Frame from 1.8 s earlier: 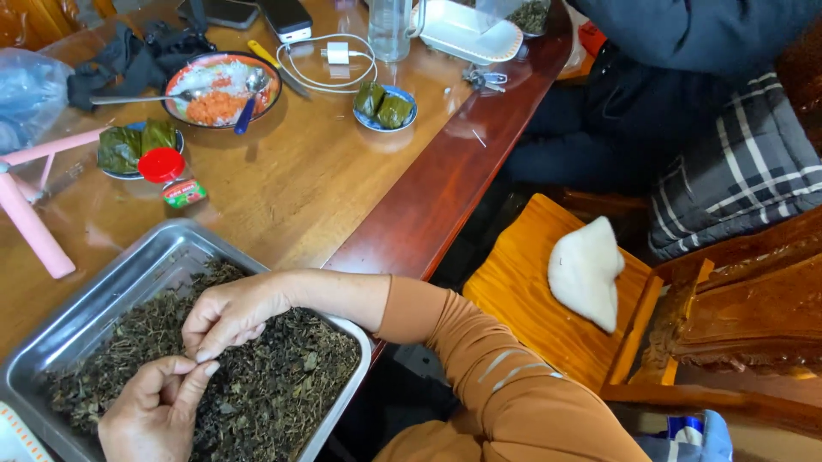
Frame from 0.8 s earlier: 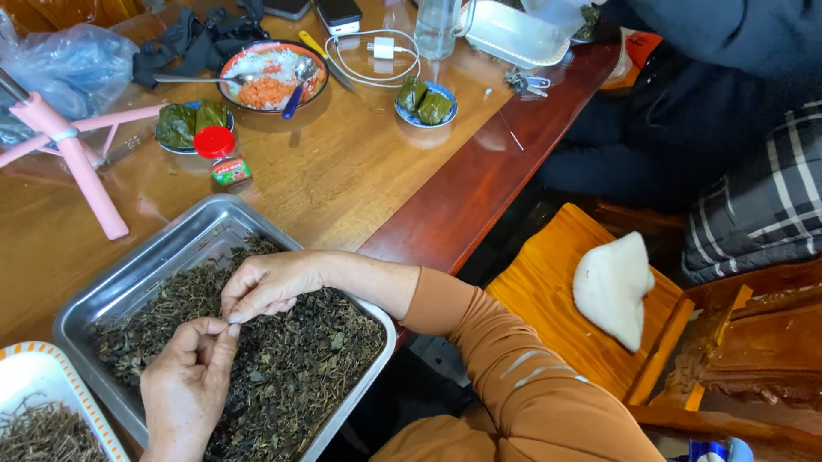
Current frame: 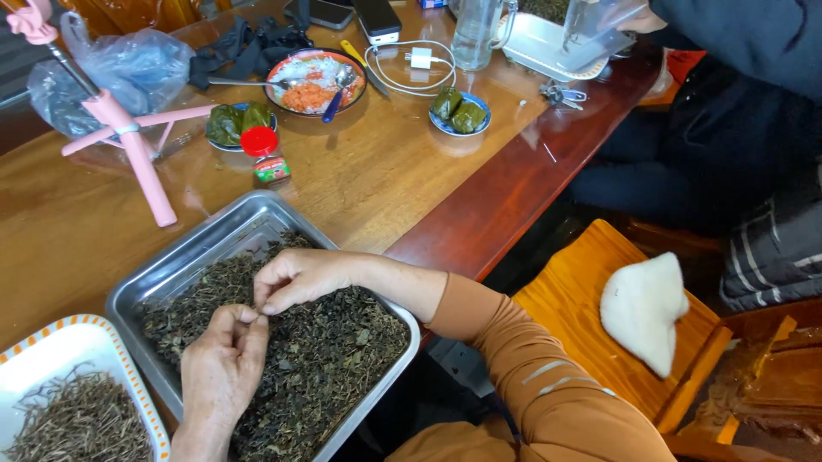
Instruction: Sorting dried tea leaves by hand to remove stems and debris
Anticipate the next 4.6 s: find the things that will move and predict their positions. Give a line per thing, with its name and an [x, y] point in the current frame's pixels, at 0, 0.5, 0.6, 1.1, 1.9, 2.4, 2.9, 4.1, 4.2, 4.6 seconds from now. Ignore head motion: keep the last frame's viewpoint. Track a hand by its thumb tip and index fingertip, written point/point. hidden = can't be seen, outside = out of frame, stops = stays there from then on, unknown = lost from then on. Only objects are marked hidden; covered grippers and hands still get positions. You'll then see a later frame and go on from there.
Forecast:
small bunch of dried tea stems: [240, 332] [226, 322] hidden hidden hidden hidden hidden [208, 318] [226, 313] [225, 325]
dried tea leaf sprig: hidden hidden hidden hidden hidden [257, 286] [283, 258] [260, 280] [259, 282] [255, 296]
left hand: [262, 322]/[258, 325] [245, 321]/[247, 310] [237, 314]/[233, 307] [159, 310]/[156, 299] [173, 307]/[170, 297] [177, 303]/[175, 293] [186, 299]/[183, 290] [236, 298]/[227, 286] [256, 302]/[241, 286] [270, 305]/[255, 294]
right hand: [267, 311]/[263, 310] [286, 328]/[276, 315] [285, 328]/[278, 313] [230, 277]/[225, 265] [264, 305]/[262, 300] [256, 296]/[257, 294] [279, 259]/[290, 262] [264, 280]/[274, 278] [266, 279]/[274, 278] [256, 292]/[268, 296]

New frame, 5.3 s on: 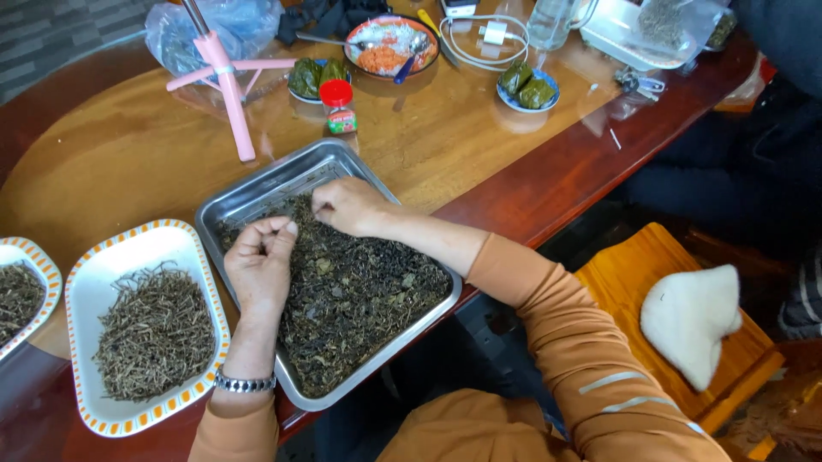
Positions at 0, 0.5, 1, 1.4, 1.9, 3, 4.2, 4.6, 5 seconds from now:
small bunch of dried tea stems: [266, 241] [267, 242] [281, 241] [284, 245] hidden hidden hidden hidden hidden
left hand: [291, 225]/[285, 219] [293, 224]/[287, 218] [309, 229]/[304, 221] [306, 232]/[303, 224] [271, 262]/[257, 267] [277, 258]/[267, 263] [308, 255]/[310, 245] stops
right hand: [315, 219]/[312, 218] [322, 217]/[322, 221] [327, 203]/[332, 201] [337, 203]/[333, 186] [378, 198]/[375, 208] [332, 225]/[328, 225] [382, 233]/[382, 234] [356, 206]/[353, 210] [348, 219]/[342, 228]

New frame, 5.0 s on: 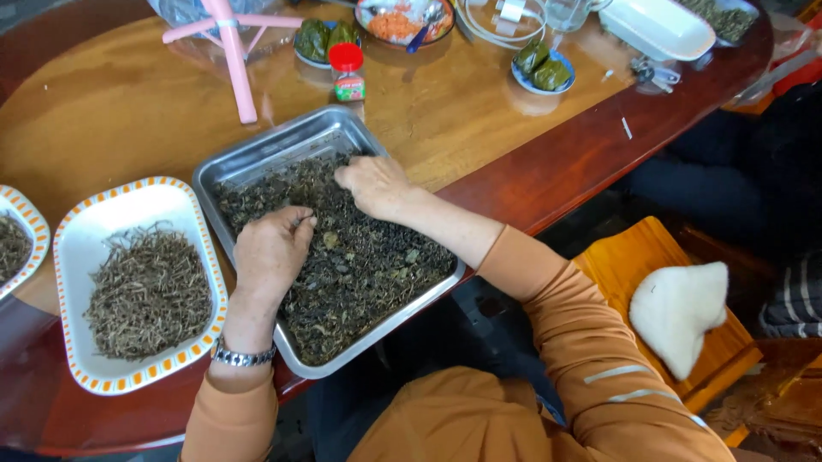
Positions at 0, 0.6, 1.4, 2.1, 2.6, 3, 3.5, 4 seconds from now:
small bunch of dried tea stems: hidden hidden hidden [260, 214] [261, 221] [263, 224] [262, 235] hidden
left hand: [310, 219]/[311, 211] [311, 215]/[311, 207] [311, 204]/[312, 207] [258, 191]/[257, 193] [267, 205]/[256, 186] [257, 193]/[260, 184] [268, 198]/[274, 195] [277, 204]/[281, 199]
right hand: [354, 190]/[347, 199] [354, 176]/[353, 178] [318, 219]/[322, 226] [379, 171]/[360, 184] [360, 197]/[356, 210] [428, 152]/[419, 157] [421, 159]/[419, 161] [419, 158]/[417, 160]

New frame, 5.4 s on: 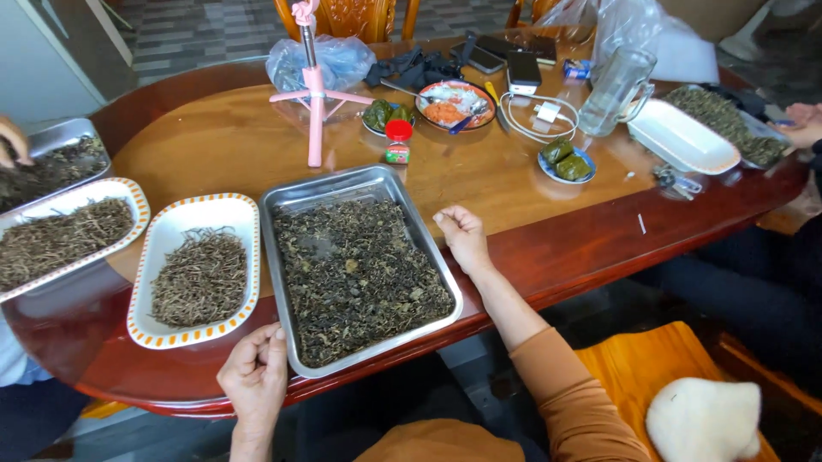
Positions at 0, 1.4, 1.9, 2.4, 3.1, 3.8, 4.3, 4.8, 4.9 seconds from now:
left hand: [279, 332]/[274, 324] [386, 384]/[366, 388] [362, 233]/[355, 228] [355, 233]/[352, 231] [344, 216]/[346, 216] [280, 221]/[287, 209] [276, 245]/[294, 234] [305, 206]/[322, 201] [302, 205]/[319, 202]
right hand: [437, 215]/[437, 222] [426, 212]/[423, 211] [403, 216]/[401, 225] [396, 226]/[393, 236] [364, 225]/[368, 222] [289, 223]/[292, 217] [288, 228]/[294, 222] [332, 211]/[334, 205] [364, 190]/[366, 187]

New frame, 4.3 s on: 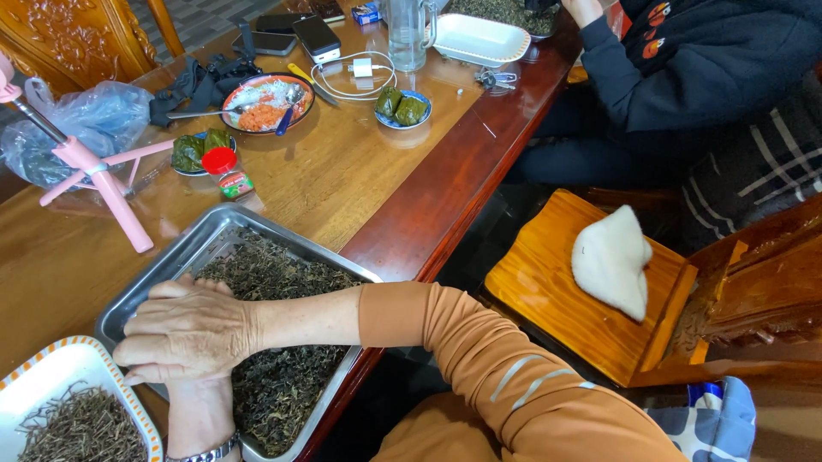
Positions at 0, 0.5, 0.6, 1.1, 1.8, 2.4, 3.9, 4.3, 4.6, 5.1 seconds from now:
left hand: [124, 373]/[140, 346] [145, 302]/[161, 285] [142, 302]/[158, 288] [125, 304]/[142, 297] [197, 286]/[204, 283] [214, 291]/[216, 289] [219, 292]/[219, 290] [223, 291]/[225, 289] stops
right hand: [122, 347]/[128, 335] [166, 296]/[168, 287] [194, 249]/[197, 244] [303, 196]/[317, 214] [218, 274]/[217, 277] [229, 290]/[224, 291] stops

